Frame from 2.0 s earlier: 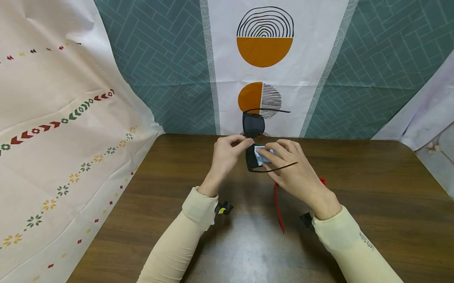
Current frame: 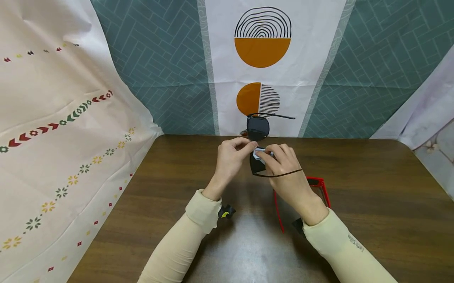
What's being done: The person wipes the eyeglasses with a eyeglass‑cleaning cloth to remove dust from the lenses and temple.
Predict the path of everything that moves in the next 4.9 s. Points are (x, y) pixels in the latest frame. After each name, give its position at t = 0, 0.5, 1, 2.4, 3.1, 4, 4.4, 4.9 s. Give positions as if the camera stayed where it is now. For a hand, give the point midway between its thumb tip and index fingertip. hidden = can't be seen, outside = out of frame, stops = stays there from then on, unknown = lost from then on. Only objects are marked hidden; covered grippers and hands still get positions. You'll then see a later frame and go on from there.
black sunglasses: (257, 145) (254, 142) (252, 140) (254, 143) (255, 143) (251, 145) (244, 143) (228, 145)
light blue cleaning cloth: (260, 153) (266, 155) (265, 163) (256, 166) (268, 157) (273, 159) (275, 160) (276, 161)
left hand: (254, 144) (250, 141) (249, 139) (251, 140) (252, 143) (247, 145) (241, 144) (226, 146)
right hand: (261, 157) (267, 155) (268, 162) (259, 169) (271, 159) (273, 158) stops

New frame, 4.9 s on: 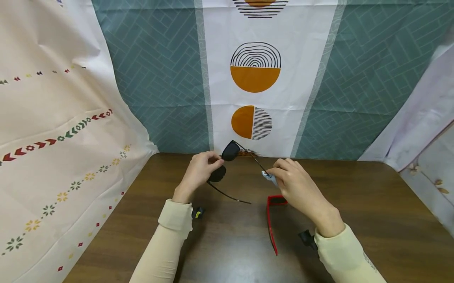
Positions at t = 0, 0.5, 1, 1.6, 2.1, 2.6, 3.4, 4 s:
black sunglasses: (223, 161) (216, 163) (211, 169) (212, 175) (215, 177) (218, 176) stops
light blue cleaning cloth: (270, 177) (270, 179) (279, 179) (292, 179) (296, 181) stops
left hand: (221, 162) (213, 163) (208, 170) (209, 177) (212, 179) (216, 176) (216, 175) (250, 182)
right hand: (268, 176) (269, 177) (277, 176) (289, 176) (293, 175) (293, 177) (294, 175) (294, 173)

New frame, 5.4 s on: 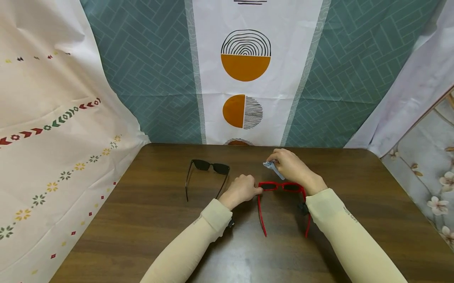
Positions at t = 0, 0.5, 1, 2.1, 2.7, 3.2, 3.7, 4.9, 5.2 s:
red sunglasses: (280, 186) (278, 184) (276, 187) (274, 189) (272, 179) (265, 173) (256, 167) (250, 168) (252, 169)
light blue cleaning cloth: (273, 168) (274, 168) (278, 163) (278, 164) (280, 160) (277, 156) (274, 152) (263, 151) (261, 151)
left hand: (255, 194) (255, 185) (257, 174) (267, 172) (261, 161) (256, 155) (251, 148) stops
right hand: (269, 162) (270, 162) (274, 157) (276, 159) (278, 155) (276, 151) (275, 148) (265, 147) (262, 148)

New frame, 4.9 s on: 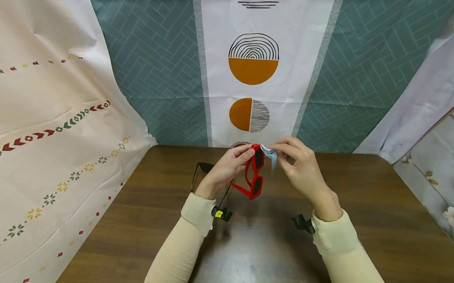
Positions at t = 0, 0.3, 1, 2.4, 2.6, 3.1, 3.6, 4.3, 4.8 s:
light blue cleaning cloth: (270, 155) (268, 156) (263, 155) (267, 167) (272, 156) (264, 156) (264, 162) (268, 155) (267, 157)
right hand: (272, 152) (270, 153) (264, 153) (266, 163) (272, 154) (263, 154) (264, 162) (268, 153) (267, 154)

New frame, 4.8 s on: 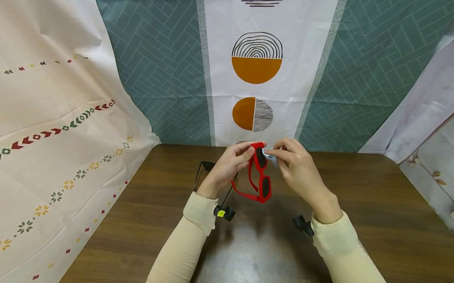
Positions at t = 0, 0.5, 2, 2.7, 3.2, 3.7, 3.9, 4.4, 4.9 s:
light blue cleaning cloth: (270, 156) (269, 166) (262, 162) (257, 161) (264, 155) (265, 153) (268, 152) (269, 157) (266, 164)
right hand: (270, 154) (267, 165) (263, 162) (258, 161) (265, 154) (266, 151) (269, 150) (270, 155) (266, 162)

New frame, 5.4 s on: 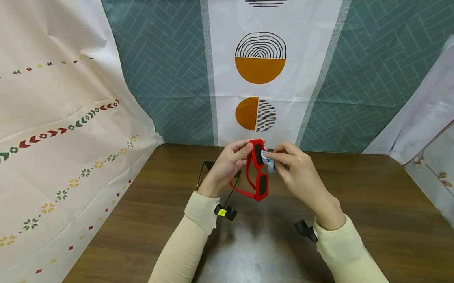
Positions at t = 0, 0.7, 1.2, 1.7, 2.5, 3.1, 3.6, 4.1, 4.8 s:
red sunglasses: (260, 171) (259, 169) (260, 168) (256, 166) (252, 161) (252, 159) (249, 157) (251, 161) (246, 157)
light blue cleaning cloth: (268, 160) (270, 163) (267, 168) (268, 175) (261, 170) (260, 178) (265, 190) (258, 169) (266, 177)
left hand: (254, 144) (254, 142) (253, 141) (252, 140) (245, 136) (244, 134) (241, 133) (246, 136) (238, 131)
right hand: (269, 158) (271, 160) (267, 167) (268, 172) (260, 168) (260, 178) (262, 188) (259, 168) (266, 175)

